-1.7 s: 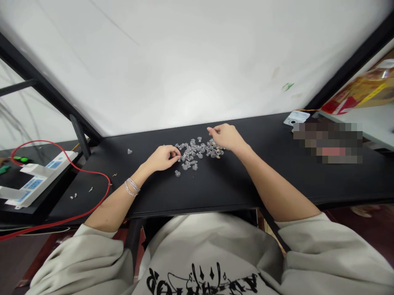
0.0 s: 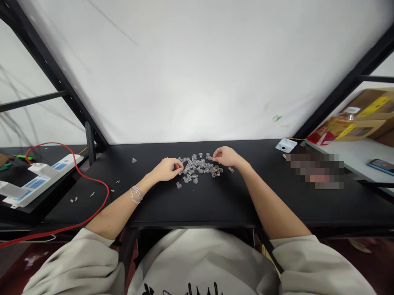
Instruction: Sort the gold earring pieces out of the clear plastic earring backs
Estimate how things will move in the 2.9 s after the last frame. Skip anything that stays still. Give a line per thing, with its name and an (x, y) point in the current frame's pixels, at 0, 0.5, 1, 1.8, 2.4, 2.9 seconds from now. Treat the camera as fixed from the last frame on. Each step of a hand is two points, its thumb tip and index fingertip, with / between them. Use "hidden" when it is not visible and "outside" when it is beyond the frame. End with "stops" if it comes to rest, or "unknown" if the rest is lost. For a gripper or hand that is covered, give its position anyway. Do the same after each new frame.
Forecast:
small gold earring piece: (212, 159) (187, 166) (183, 167) hidden hidden hidden
small gold earring piece: hidden hidden hidden (214, 164) (187, 167) (186, 168)
right hand: (214, 160)/(213, 159) (189, 168)/(188, 166) (188, 168)/(185, 167) (218, 165)/(214, 164) (192, 168)/(191, 164) (189, 169)/(187, 166)

